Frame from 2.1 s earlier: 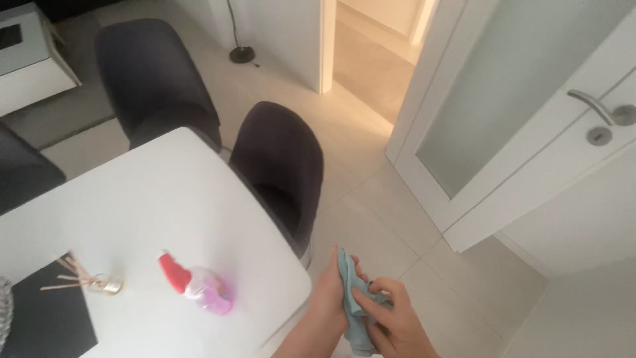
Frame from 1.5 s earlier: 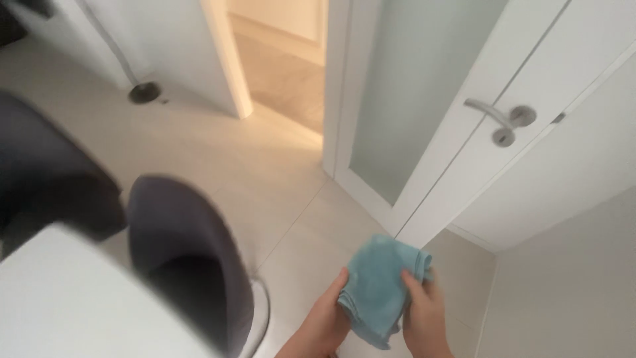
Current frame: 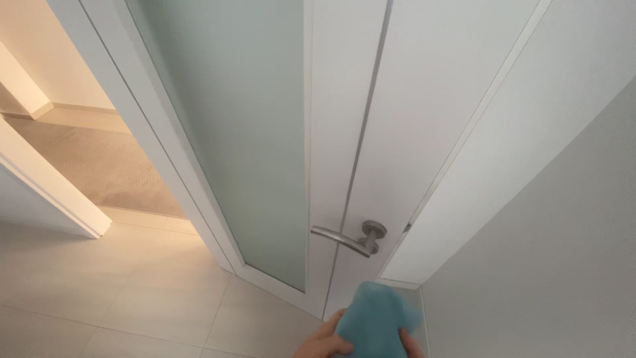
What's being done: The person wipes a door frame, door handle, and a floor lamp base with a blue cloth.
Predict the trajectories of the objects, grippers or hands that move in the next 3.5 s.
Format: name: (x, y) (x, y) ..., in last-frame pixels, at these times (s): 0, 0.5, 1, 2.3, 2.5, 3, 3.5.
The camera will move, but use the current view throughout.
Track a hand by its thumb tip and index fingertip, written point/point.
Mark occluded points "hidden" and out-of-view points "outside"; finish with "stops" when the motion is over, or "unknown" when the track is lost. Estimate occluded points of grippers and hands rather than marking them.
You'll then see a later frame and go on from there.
blue cloth: (378, 320) (471, 50) (383, 192) (365, 59) (362, 179) (427, 13) (443, 68)
left hand: (345, 339)/(356, 315) (364, 261)/(356, 241) (366, 255)/(352, 247) (367, 255)/(347, 252) (367, 256)/(347, 252) stops

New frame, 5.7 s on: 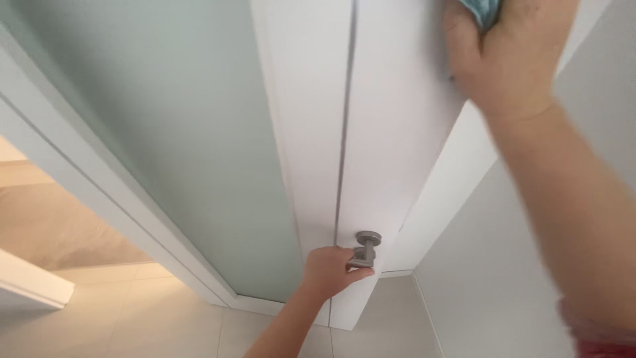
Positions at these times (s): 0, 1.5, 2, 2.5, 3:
blue cloth: (482, 12) (438, 223) (425, 265) (347, 181) (366, 53)
left hand: (373, 273)/(350, 267) (373, 265)/(350, 275) (361, 274)/(336, 274) (360, 275)/(338, 267) (352, 271)/(337, 261)
right hand: (461, 21)/outside (435, 221)/(432, 217) (422, 275)/(429, 253) (344, 208)/(312, 185) (384, 86)/(345, 41)

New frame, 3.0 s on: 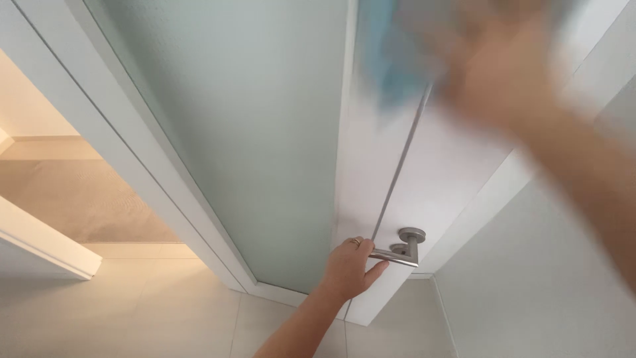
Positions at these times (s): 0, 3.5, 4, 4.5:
blue cloth: (427, 45) outside (151, 141) (158, 109)
left hand: (385, 264)/(369, 253) outside (184, 137)/(144, 131) (107, 91)/(166, 85)

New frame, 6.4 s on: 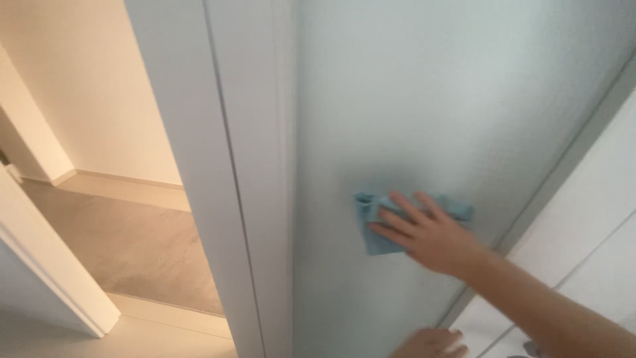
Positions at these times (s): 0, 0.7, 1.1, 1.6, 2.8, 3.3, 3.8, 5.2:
blue cloth: (407, 221) (343, 195) (497, 155) (369, 205) (567, 82) (552, 123) hidden (326, 292)
right hand: (405, 251)/(373, 219) (328, 234)/(310, 196) (454, 187)/(474, 145) (344, 229)/(349, 194) (516, 36)/outside (499, 92)/(541, 52) unknown

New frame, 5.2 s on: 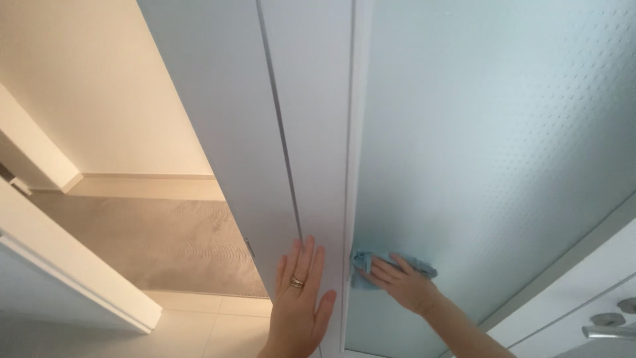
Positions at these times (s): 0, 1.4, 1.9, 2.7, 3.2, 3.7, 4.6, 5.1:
blue cloth: (390, 268) (618, 162) (521, 291) (481, 113) (441, 225) (391, 204) (379, 307) (396, 333)
left hand: (330, 292)/(319, 250) (382, 292)/(383, 252) (379, 304)/(373, 267) (363, 333)/(347, 291) outside/(295, 347) outside outside outside
right hand: (384, 278)/(363, 267) (572, 163)/outside (500, 278)/(544, 286) (423, 150)/(452, 102) (438, 246)/(409, 225) (386, 239)/(366, 210) (381, 320)/(363, 311) (400, 341)/(380, 334)

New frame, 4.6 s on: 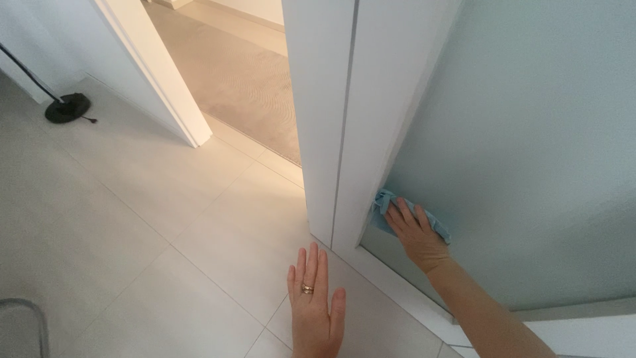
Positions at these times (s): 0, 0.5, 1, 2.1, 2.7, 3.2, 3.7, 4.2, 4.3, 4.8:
blue cloth: (407, 216) (410, 256) (619, 193) (371, 250) (327, 178) (378, 279) (398, 333) outside outside outside
left hand: (337, 287)/(320, 253) (343, 294)/(328, 265) (361, 292)/(349, 261) (315, 299)/(295, 272) (305, 296)/(284, 271) (322, 294)/(304, 267) (386, 320)/(369, 293) outside/(452, 357) outside outside
right hand: (403, 230)/(388, 210) (409, 266)/(392, 247) (565, 238)/(602, 208) (369, 263)/(350, 247) (329, 195)/(310, 174) (375, 288)/(359, 269) (413, 342)/(418, 323) outside outside outside

